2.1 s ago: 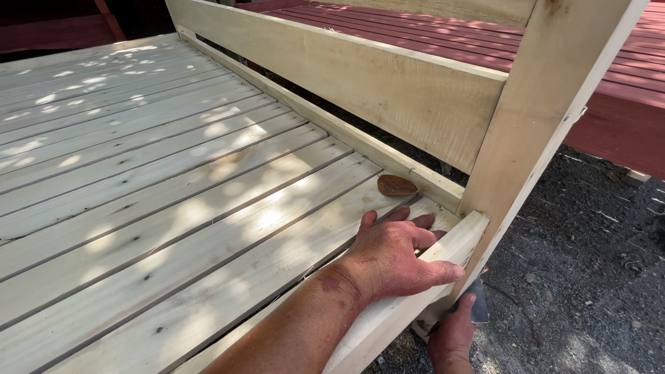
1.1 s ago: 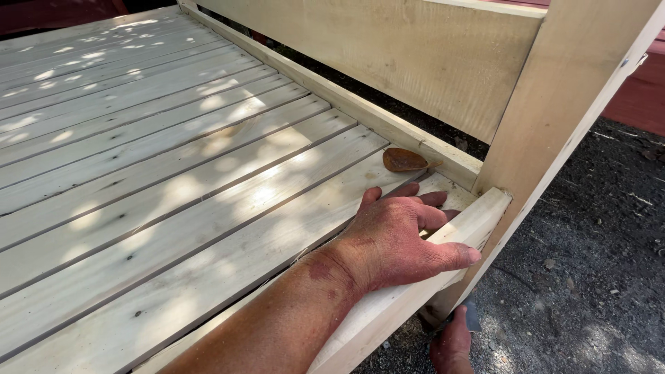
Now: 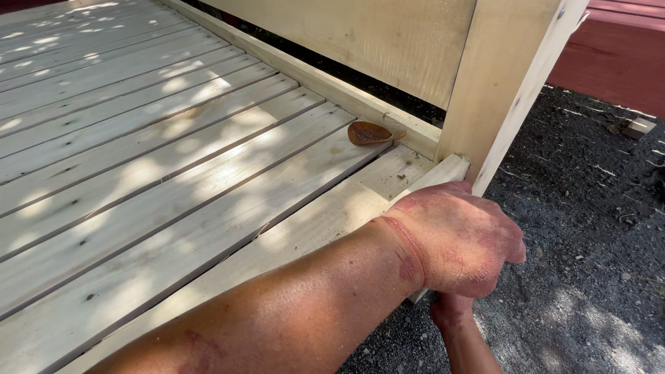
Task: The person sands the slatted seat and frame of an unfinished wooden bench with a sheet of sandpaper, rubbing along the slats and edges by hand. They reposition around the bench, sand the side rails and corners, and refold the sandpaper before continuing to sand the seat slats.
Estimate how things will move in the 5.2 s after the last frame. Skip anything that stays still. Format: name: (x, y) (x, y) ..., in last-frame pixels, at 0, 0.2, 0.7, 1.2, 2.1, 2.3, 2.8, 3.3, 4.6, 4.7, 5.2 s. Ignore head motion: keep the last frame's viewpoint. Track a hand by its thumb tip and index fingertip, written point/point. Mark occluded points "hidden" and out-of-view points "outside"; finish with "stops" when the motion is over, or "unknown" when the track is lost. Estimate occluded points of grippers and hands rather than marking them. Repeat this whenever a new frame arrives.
dark gray sandpaper sheet: (497, 214) (512, 194) (511, 194) (510, 195) hidden hidden (442, 304) hidden hidden hidden hidden
left hand: (471, 269)/(521, 257) (490, 266)/(539, 249) (487, 264)/(539, 246) (505, 260)/(537, 243) (503, 261)/(551, 236) (485, 259)/(541, 238) (485, 257)/(540, 236) (492, 259)/(545, 242) (502, 253)/(546, 246) stops
right hand: (470, 228)/(455, 209) (486, 211)/(469, 190) (468, 239)/(454, 221) (496, 217)/(481, 198) (488, 233)/(473, 220) (466, 240)/(455, 227) (432, 285)/(410, 274) (437, 256)/(415, 243) (445, 252)/(431, 239) (428, 251)/(414, 239) (422, 260)/(411, 246)

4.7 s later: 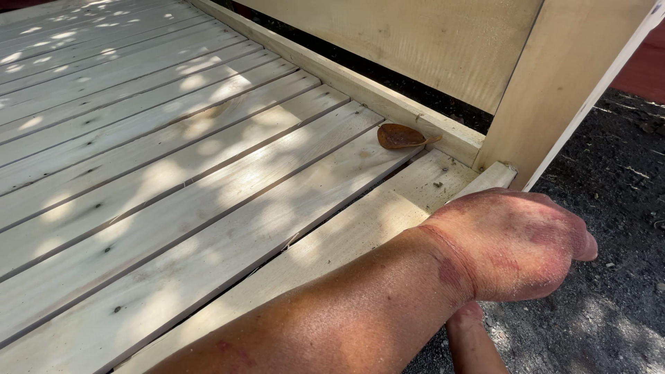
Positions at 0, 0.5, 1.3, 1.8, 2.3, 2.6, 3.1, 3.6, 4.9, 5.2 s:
dark gray sandpaper sheet: hidden hidden (474, 314) (460, 311) (473, 277) (456, 297) (472, 258) (515, 196) (260, 135) (179, 234)
left hand: (544, 264)/(597, 257) (543, 265)/(599, 258) (530, 265)/(596, 247) (522, 252)/(608, 229) (517, 219)/(598, 188) (519, 185)/(594, 158) (460, 111)/(476, 78) (418, 81)/(423, 75) (279, 213)/(294, 96) (186, 267)/(218, 217)
right hand: (449, 254)/(435, 241) (442, 263)/(431, 248) (480, 286)/(465, 269) (458, 281)/(462, 258) (454, 247)/(437, 240) (443, 272)/(447, 246) (439, 276)/(460, 246) (467, 235)/(493, 190) (290, 175)/(272, 150) (274, 162)/(275, 138)

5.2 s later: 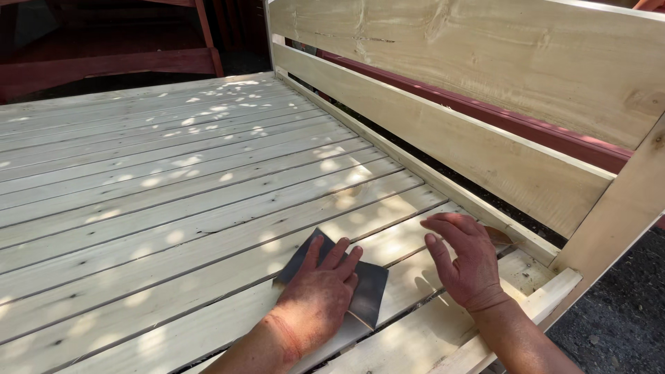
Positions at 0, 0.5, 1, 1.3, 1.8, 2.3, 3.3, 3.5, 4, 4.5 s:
dark gray sandpaper sheet: (335, 278) (293, 265) (238, 276) (239, 262) (80, 324) (158, 267) (254, 262) (328, 235) (325, 236) (296, 248)
left hand: (339, 303)/(360, 271) (333, 272)/(336, 248) (281, 271)/(278, 250) (287, 249)/(270, 230) (149, 282)/(131, 267) (208, 251)/(202, 233) (278, 290)/(287, 285) (349, 257)/(362, 253) (347, 255)/(358, 252) (311, 273)/(329, 264)
right hand: (418, 244)/(416, 227) (437, 255)/(439, 234) (390, 221)/(395, 222) (385, 226)/(381, 216) (382, 231)/(376, 213) (379, 223)/(380, 209) (392, 218)/(392, 207) (391, 221)/(390, 209) (420, 225)/(413, 211) (427, 215)/(419, 205)

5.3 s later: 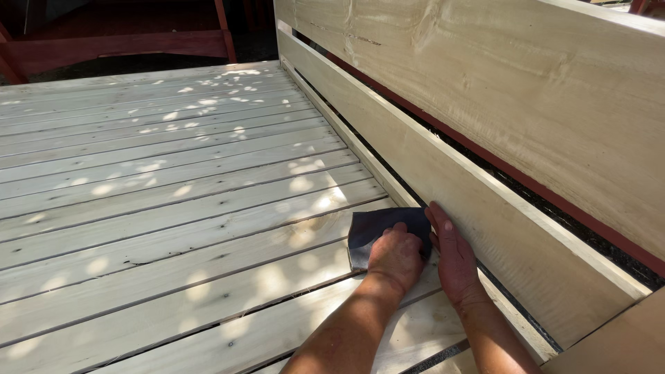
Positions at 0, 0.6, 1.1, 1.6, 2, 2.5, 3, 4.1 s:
dark gray sandpaper sheet: (387, 235) (392, 233) (363, 244) (348, 249) (324, 256) (323, 253) (248, 275) (230, 281)
left hand: (415, 255)/(419, 254) (425, 251)/(429, 251) (385, 268)/(393, 267) (370, 273)/(383, 268) (342, 284)/(357, 276) (341, 282)/(352, 278) (269, 299)/(284, 298) (252, 312)/(270, 303)
right hand: (450, 221)/(433, 205) (453, 219)/(432, 205) (452, 217)/(430, 203) (456, 215)/(428, 202) (453, 214)/(428, 203) (384, 247)/(370, 239) (362, 236)/(361, 232) (359, 237)/(353, 230)

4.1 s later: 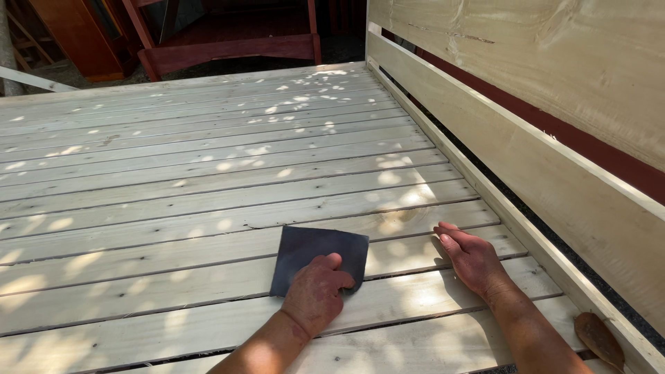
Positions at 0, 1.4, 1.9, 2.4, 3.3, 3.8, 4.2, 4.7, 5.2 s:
dark gray sandpaper sheet: (319, 259) (402, 246) (320, 260) (321, 258) (351, 253) (408, 244) (266, 266) (340, 254) (380, 250)
left hand: (336, 289)/(353, 285) (422, 276)/(433, 277) (339, 292)/(354, 288) (337, 293)/(353, 288) (365, 286)/(382, 283) (428, 274)/(438, 277) (277, 294)/(298, 291) (353, 288)/(371, 285) (399, 279)/(410, 280)
right hand: (443, 237)/(436, 230) (450, 230)/(443, 228) (445, 233)/(440, 227) (448, 228)/(439, 227) (448, 234)/(442, 229) (453, 232)/(450, 235) (447, 232)/(440, 230) (450, 235)/(444, 229) (454, 234)/(447, 228)

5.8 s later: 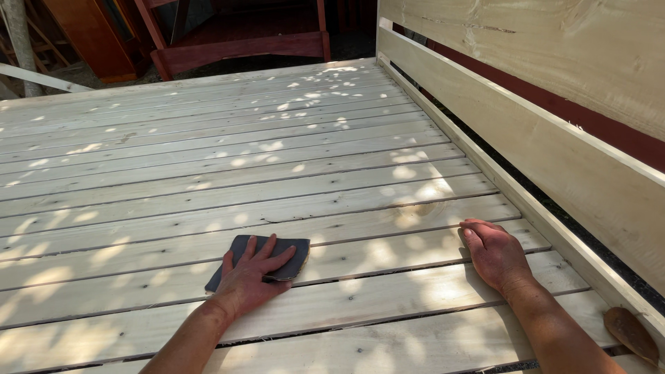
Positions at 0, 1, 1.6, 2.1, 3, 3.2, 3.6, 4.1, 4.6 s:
dark gray sandpaper sheet: (260, 261) (246, 245) (283, 227) (379, 230) (255, 233) (369, 216) (374, 234) (411, 213) (450, 200)
left hand: (290, 286)/(293, 247) (278, 248)/(279, 228) (311, 233)/(311, 213) (407, 249)/(409, 222) (289, 229)/(285, 210) (399, 229)/(394, 203) (407, 253)/(412, 228) (444, 229)/(447, 206) (488, 215)/(487, 194)
right hand: (468, 231)/(463, 226) (410, 241)/(410, 217) (422, 237)/(424, 214) (430, 222)/(434, 207) (507, 239)/(502, 227) (501, 230)/(499, 216) (511, 228)/(509, 210) (519, 220)/(514, 210) (532, 214)/(526, 201)

